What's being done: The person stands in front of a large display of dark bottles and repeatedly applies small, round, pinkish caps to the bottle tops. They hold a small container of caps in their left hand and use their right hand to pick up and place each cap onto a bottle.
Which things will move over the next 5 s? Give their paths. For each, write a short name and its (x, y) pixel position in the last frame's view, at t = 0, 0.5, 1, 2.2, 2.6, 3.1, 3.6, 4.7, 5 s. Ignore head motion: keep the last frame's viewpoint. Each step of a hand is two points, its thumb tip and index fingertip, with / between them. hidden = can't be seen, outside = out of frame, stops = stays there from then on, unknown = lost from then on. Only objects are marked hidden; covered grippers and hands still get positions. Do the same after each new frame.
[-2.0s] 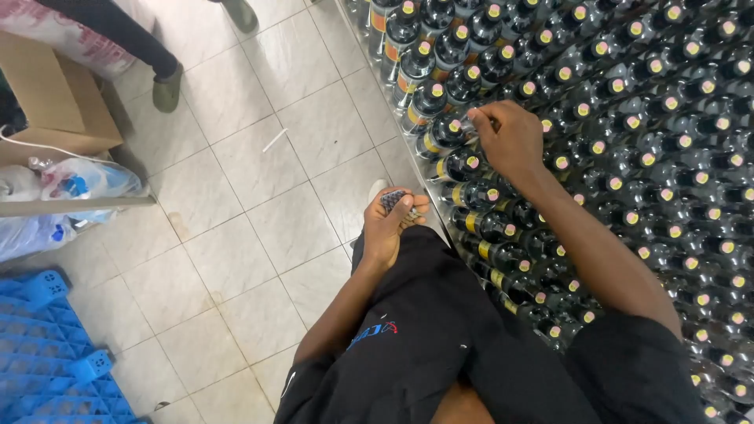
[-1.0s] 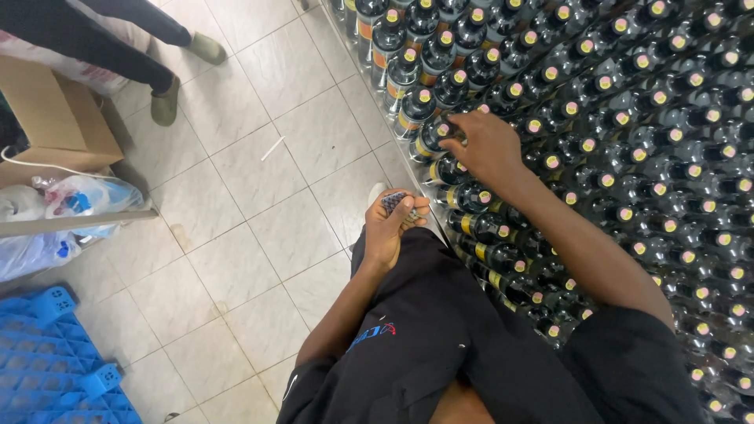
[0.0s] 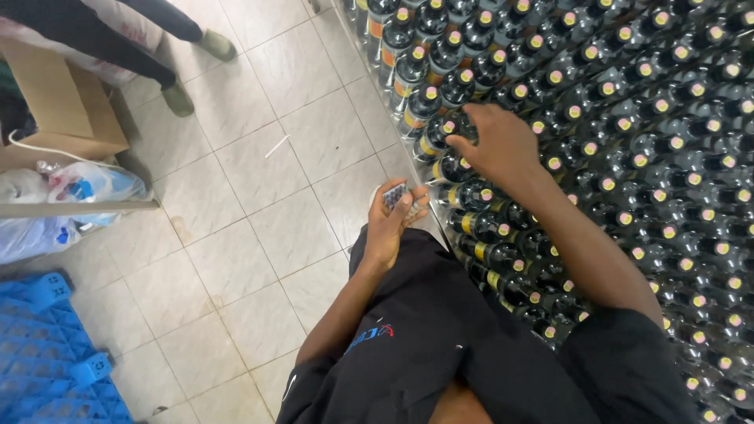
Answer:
stack of clear printed plastic seals: (398, 197) (428, 188) (430, 188) (409, 188) (422, 185) (445, 182) (420, 182) stops
clear plastic seal sleeve: hidden hidden (510, 129) (524, 90) (522, 92) (522, 92) hidden hidden hidden
clear plastic seal sleeve: hidden hidden hidden hidden hidden (468, 178) (502, 107) (490, 112) (489, 112)
left hand: (408, 198)/(404, 181) (445, 189)/(439, 169) (445, 188)/(447, 177) (420, 186)/(416, 182) (424, 192)/(427, 172) (459, 182)/(452, 167) (433, 183)/(431, 172) (434, 190)/(431, 171) (428, 190)/(426, 173)
right hand: (451, 138)/(466, 108) (443, 187)/(446, 172) (515, 116)/(517, 120) (505, 99)/(529, 102) (501, 111)/(533, 80) (471, 170)/(465, 158) (503, 95)/(517, 116) (471, 125)/(494, 106) (479, 124)/(494, 102)

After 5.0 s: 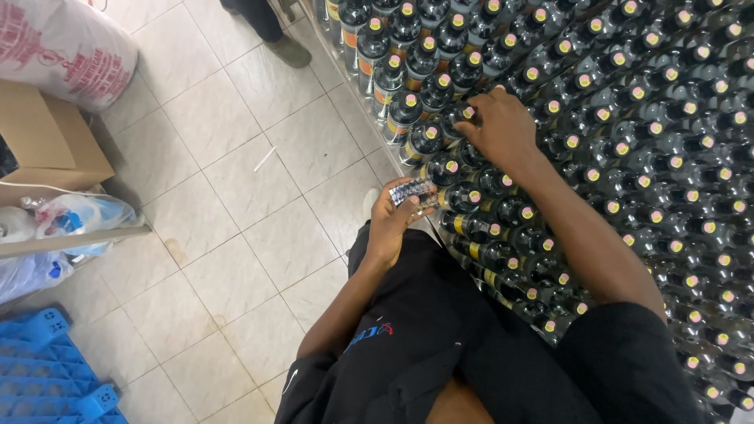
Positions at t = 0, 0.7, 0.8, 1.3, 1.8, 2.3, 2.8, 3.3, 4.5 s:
stack of clear printed plastic seals: (410, 192) (409, 191) (409, 191) (432, 169) (429, 172) (386, 183) (384, 181) (385, 181) (441, 179)
clear plastic seal sleeve: hidden hidden hidden (452, 167) (516, 109) (542, 72) (544, 68) (535, 71) hidden
left hand: (415, 197)/(412, 180) (408, 201)/(409, 179) (411, 201)/(410, 180) (441, 173)/(434, 157) (442, 176)/(434, 163) (397, 184)/(392, 177) (395, 183)/(390, 175) (396, 182)/(391, 176) (458, 183)/(453, 168)
right hand: (460, 126)/(473, 103) (457, 124)/(467, 103) (457, 123)/(466, 101) (454, 161)/(452, 144) (532, 95)/(525, 103) (550, 49)/(570, 92) (556, 49)/(568, 90) (543, 49)/(565, 89) (495, 153)/(495, 148)

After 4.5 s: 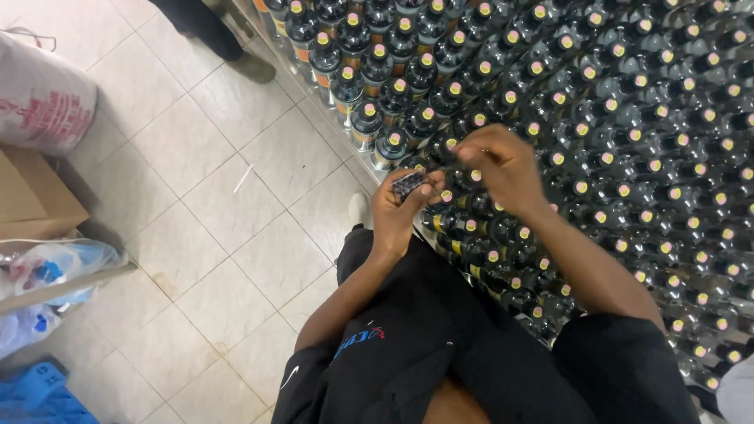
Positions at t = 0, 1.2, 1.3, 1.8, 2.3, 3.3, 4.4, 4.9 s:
stack of clear printed plastic seals: (411, 184) (372, 193) (378, 192) (418, 177) (403, 189) (386, 189) (378, 189) (361, 190)
clear plastic seal sleeve: (448, 161) (538, 71) (538, 71) hidden hidden hidden hidden hidden
clear plastic seal sleeve: hidden hidden hidden (438, 173) (581, 60) (566, 48) hidden hidden
clear plastic seal sleeve: hidden hidden hidden hidden hidden hidden (543, 31) (512, 38)
left hand: (428, 186)/(422, 171) (385, 192)/(381, 186) (391, 194)/(383, 181) (433, 181)/(426, 164) (419, 191)/(415, 178) (400, 192)/(393, 177) (391, 186)/(387, 178) (372, 185)/(369, 181)
right hand: (459, 152)/(459, 147) (516, 79)/(540, 81) (514, 79)/(546, 89) (441, 177)/(446, 159) (603, 35)/(599, 66) (543, 57)/(570, 59) (552, 12)/(577, 51) (514, 25)/(519, 53)

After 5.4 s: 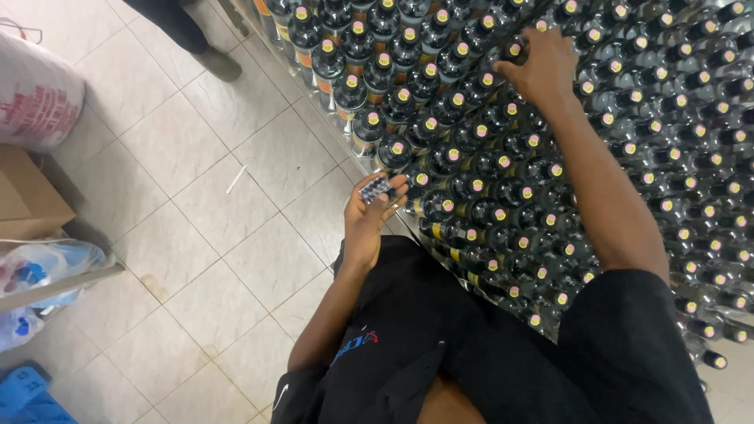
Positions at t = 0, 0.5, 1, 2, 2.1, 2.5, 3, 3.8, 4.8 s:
stack of clear printed plastic seals: (377, 190) (408, 186) (384, 188) (333, 155) (332, 151) (325, 143) (346, 154) (337, 204) (323, 148)
clear plastic seal sleeve: hidden (428, 181) (442, 93) (412, 86) (413, 93) (412, 99) (402, 94) hidden hidden
clear plastic seal sleeve: hidden hidden hidden hidden hidden hidden hidden (386, 110) (377, 123)
left hand: (382, 194)/(382, 176) (425, 185)/(418, 171) (400, 185)/(395, 177) (345, 148)/(347, 147) (345, 147)/(344, 140) (340, 139)/(340, 133) (352, 155)/(353, 140) (349, 200)/(345, 194) (332, 149)/(333, 134)
right hand: (494, 62)/(525, 43) (433, 171)/(430, 164) (449, 77)/(458, 93) (410, 65)/(435, 95) (408, 78)/(425, 86) (402, 113)/(416, 91) (391, 116)/(402, 89) (383, 96)/(405, 113) (368, 132)/(382, 112)

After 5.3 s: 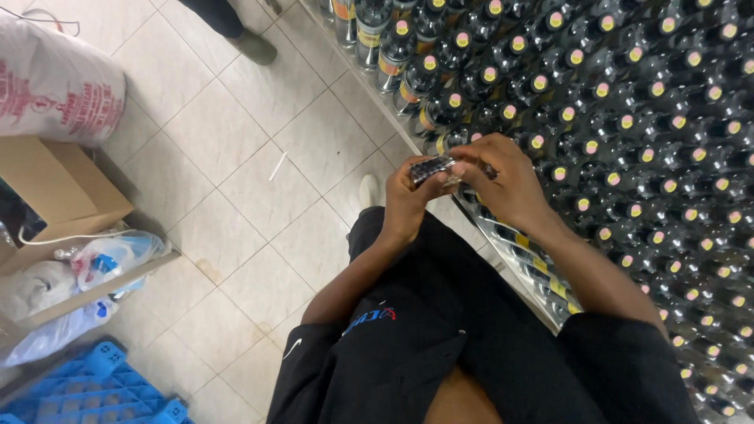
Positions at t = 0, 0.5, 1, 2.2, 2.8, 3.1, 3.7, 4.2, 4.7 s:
stack of clear printed plastic seals: (432, 170) (419, 174) (399, 169) (411, 162) (426, 166) (414, 168) (409, 166) (432, 160) (423, 159)
clear plastic seal sleeve: (452, 168) (479, 115) (471, 96) hidden hidden hidden hidden hidden hidden
clear plastic seal sleeve: hidden hidden hidden hidden (513, 104) (510, 65) (494, 76) hidden hidden
clear plastic seal sleeve: hidden hidden hidden hidden hidden hidden hidden (453, 157) (531, 79)
left hand: (445, 175)/(439, 158) (436, 173)/(431, 162) (416, 165)/(410, 154) (420, 165)/(417, 147) (444, 167)/(441, 153) (431, 168)/(424, 158) (426, 166)/(420, 151) (446, 160)/(441, 143) (436, 158)/(433, 148)
right hand: (457, 167)/(456, 151) (489, 102)/(489, 111) (474, 85)/(485, 92) (432, 138)/(447, 111) (527, 85)/(527, 89) (512, 46)/(526, 70) (480, 92)/(499, 65) (454, 152)/(455, 141) (553, 58)/(551, 79)

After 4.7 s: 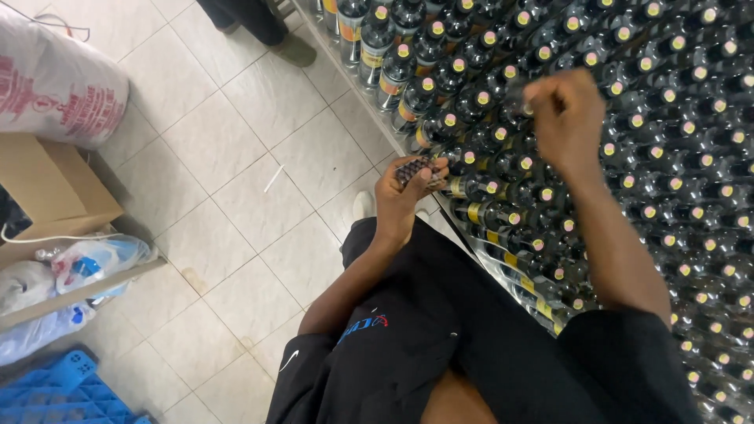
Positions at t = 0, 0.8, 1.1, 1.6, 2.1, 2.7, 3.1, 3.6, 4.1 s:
stack of clear printed plastic seals: (416, 172) (400, 174) (403, 172) (427, 166) (437, 175) (417, 176) (417, 174) (419, 173) (423, 170)
clear plastic seal sleeve: (518, 101) (509, 71) (509, 71) (509, 69) hidden hidden hidden hidden hidden
clear plastic seal sleeve: hidden hidden hidden hidden (518, 137) (534, 104) (543, 102) (517, 110) (547, 102)
left hand: (428, 171)/(425, 162) (410, 172)/(409, 165) (411, 171)/(412, 165) (427, 169)/(427, 153) (450, 172)/(448, 158) (430, 175)/(426, 168) (430, 174)/(427, 166) (432, 173)/(431, 164) (435, 170)/(436, 160)
right hand: (539, 83)/(537, 102) (517, 47)/(535, 82) (500, 65)/(518, 63) (457, 129)/(468, 112) (531, 119)/(534, 123) (546, 84)/(555, 115) (551, 79)/(569, 116) (523, 100)/(539, 105) (565, 93)/(564, 93)

